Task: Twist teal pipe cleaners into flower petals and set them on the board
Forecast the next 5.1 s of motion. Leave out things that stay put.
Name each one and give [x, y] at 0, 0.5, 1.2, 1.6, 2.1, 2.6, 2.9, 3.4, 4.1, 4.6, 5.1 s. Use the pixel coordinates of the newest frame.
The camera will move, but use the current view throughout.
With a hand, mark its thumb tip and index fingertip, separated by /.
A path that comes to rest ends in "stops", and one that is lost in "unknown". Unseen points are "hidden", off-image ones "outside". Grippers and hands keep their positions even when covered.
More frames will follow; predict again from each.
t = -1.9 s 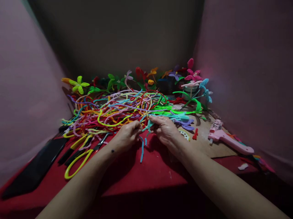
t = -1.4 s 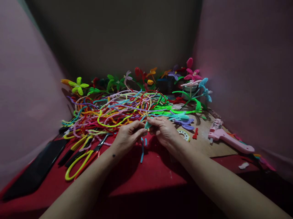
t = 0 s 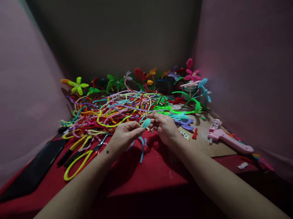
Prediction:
teal pipe cleaner petal: [146, 123] [147, 123] [139, 124] [140, 123] [140, 126] [141, 128] [140, 128] [139, 128] [139, 130] [144, 121] [148, 120]
left hand: [146, 129]/[143, 134] [147, 130]/[144, 135] [141, 123]/[139, 125] [143, 124]/[140, 127] [142, 123]/[140, 124] [140, 124]/[140, 127] [141, 123]/[140, 126] [143, 126]/[139, 132] [141, 125]/[137, 131] [143, 124]/[142, 127] [140, 130]/[141, 134]
right hand: [151, 113]/[150, 118] [148, 117]/[149, 125] [139, 127]/[143, 132] [141, 127]/[145, 132] [138, 131]/[141, 135] [139, 133]/[142, 138] [140, 134]/[143, 138] [139, 135]/[144, 139] [137, 137]/[144, 141] [141, 127]/[144, 132] [145, 125]/[147, 130]

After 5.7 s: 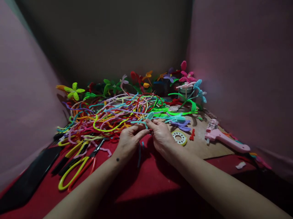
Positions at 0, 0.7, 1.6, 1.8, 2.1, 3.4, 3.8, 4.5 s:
teal pipe cleaner petal: [149, 118] [154, 116] [140, 122] [137, 121] [136, 121] [136, 129] [139, 130] [139, 133]
left hand: [150, 131]/[149, 133] [148, 135]/[145, 139] [139, 127]/[139, 129] [138, 127]/[137, 129] [139, 128]/[138, 130] [141, 132]/[138, 134] [140, 128]/[140, 129] [139, 126]/[138, 130]
right hand: [145, 119]/[147, 124] [150, 117]/[152, 125] [137, 130]/[142, 136] [137, 134]/[140, 138] [135, 131]/[137, 134] [134, 139]/[140, 140] [137, 139]/[145, 139] [136, 138]/[143, 140]

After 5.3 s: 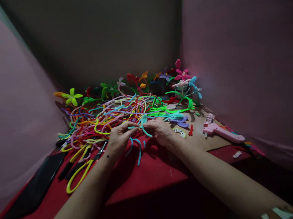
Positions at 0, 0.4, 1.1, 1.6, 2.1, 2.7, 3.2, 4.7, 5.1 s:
teal pipe cleaner petal: [144, 120] [148, 122] [145, 125] [144, 126] [141, 128] [141, 132] [145, 131] [145, 130] [142, 134]
left hand: [140, 129]/[139, 127] [141, 129]/[142, 129] [140, 128]/[139, 131] [141, 129]/[139, 133] [140, 131]/[140, 132] [139, 131]/[142, 131] [140, 134]/[139, 136] [141, 134]/[143, 134] [142, 139]/[141, 148]
right hand: [143, 126]/[145, 129] [144, 129]/[144, 130] [142, 128]/[140, 123] [142, 129]/[140, 124] [142, 130]/[141, 134] [143, 130]/[144, 132] [143, 131]/[141, 133] [145, 130]/[149, 131] [143, 134]/[146, 136]

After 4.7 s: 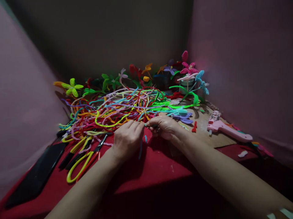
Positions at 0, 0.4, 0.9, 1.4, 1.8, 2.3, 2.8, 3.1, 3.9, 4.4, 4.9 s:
teal pipe cleaner petal: [147, 125] [143, 128] [144, 124] [149, 113] [140, 120] [141, 117] [172, 100] [181, 109] [181, 104] stops
bunch of teal petals: [181, 112] [181, 112] [181, 112] [181, 112] [181, 112] [181, 112] [181, 112] [181, 112] [180, 105] [180, 105] [178, 107]
left hand: [142, 128]/[144, 128] [143, 134]/[142, 142] [136, 130]/[138, 131] [142, 127]/[142, 128] [143, 124]/[142, 125] [144, 123]/[143, 125] [171, 103]/[168, 106] [180, 108]/[174, 110] [180, 107]/[180, 104] [179, 104]/[178, 102] [177, 106]/[177, 102]
right hand: [146, 124]/[151, 126] [144, 128]/[147, 130] [146, 123]/[148, 125] [143, 121]/[146, 123] [139, 132]/[144, 136] [139, 129]/[147, 133] [141, 137]/[139, 138] [142, 136]/[139, 136] [141, 136]/[139, 135] stops

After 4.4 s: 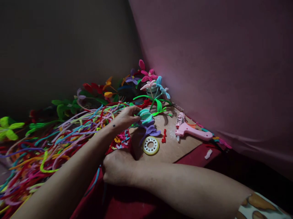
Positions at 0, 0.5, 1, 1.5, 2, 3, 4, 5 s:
bunch of teal petals: [146, 118] [147, 119] [146, 120] [145, 116] [145, 117] [151, 120] [143, 124] [143, 124]
short curved teal pipe cleaner: [98, 173] [98, 173] [98, 173] [98, 173] [98, 173] [98, 173] [101, 171] [105, 159]
left hand: [143, 119]/[144, 115] [144, 120]/[145, 114] [141, 124]/[146, 116] [142, 121]/[144, 113] [143, 122]/[145, 113] [147, 129]/[150, 128] [99, 164]/[98, 163] [100, 162]/[104, 162]

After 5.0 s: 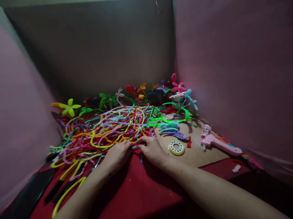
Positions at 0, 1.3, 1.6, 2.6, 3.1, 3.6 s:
short curved teal pipe cleaner: [136, 147] [121, 157] [121, 157] [121, 157] hidden hidden
long teal pipe cleaner: hidden hidden hidden [123, 120] [147, 113] [159, 124]
left hand: [131, 149]/[132, 150] [109, 133]/[109, 135] [110, 124]/[112, 122] [111, 131]/[108, 136] [138, 131]/[137, 134] [146, 131]/[144, 134]
right hand: [139, 145]/[134, 144] [128, 153]/[127, 156] [130, 156]/[128, 158] [129, 158]/[128, 160] [127, 160]/[126, 159] [127, 162]/[126, 160]

